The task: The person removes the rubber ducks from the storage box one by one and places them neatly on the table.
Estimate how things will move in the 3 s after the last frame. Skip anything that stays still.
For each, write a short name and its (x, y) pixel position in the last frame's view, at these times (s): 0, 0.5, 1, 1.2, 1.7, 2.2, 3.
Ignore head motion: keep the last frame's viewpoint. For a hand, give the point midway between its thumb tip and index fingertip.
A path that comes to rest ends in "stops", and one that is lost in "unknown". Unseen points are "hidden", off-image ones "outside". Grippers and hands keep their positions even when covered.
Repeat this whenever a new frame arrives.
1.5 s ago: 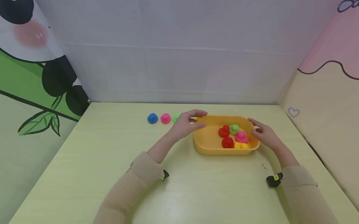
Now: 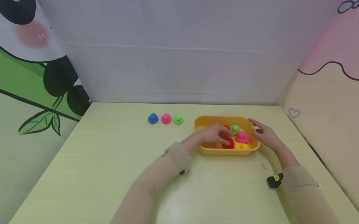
red rubber duck: (229, 144) (229, 144) (229, 144) (229, 142) (230, 137) (224, 133) (206, 129)
left hand: (226, 140) (225, 142) (225, 141) (226, 139) (226, 135) (220, 131) (200, 126)

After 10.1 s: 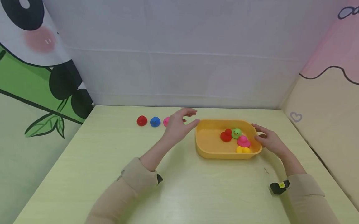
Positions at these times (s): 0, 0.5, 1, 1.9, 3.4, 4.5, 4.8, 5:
left hand: (193, 116) (206, 119) (219, 125) (225, 132) (224, 138) (223, 134) (221, 132) (220, 131)

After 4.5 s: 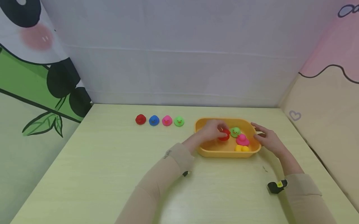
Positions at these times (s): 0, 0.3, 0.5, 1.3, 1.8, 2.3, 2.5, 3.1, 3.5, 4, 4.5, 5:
red rubber duck: (224, 135) (222, 133) (221, 133) (214, 130) (207, 128) (197, 126) (192, 125) (180, 129) (178, 135) (178, 139) stops
left hand: (222, 133) (220, 131) (219, 130) (211, 127) (203, 126) (193, 124) (188, 123) (176, 127) (175, 134) (176, 138) stops

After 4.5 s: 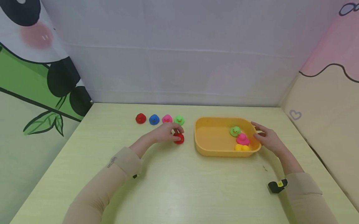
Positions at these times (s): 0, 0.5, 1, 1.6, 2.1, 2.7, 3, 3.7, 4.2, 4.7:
left hand: (177, 136) (176, 137) (174, 134) (175, 134) (175, 134) (176, 128) (179, 124) (199, 124) (213, 124) (225, 127)

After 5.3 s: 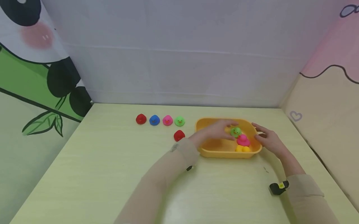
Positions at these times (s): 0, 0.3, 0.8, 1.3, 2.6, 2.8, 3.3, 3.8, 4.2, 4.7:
green rubber duck: (236, 133) (236, 133) (236, 133) (235, 134) (235, 132) (235, 132) (231, 130) (225, 129) (220, 129) (207, 127)
left hand: (232, 132) (233, 133) (232, 134) (230, 134) (232, 131) (232, 130) (228, 128) (222, 126) (217, 126) (203, 125)

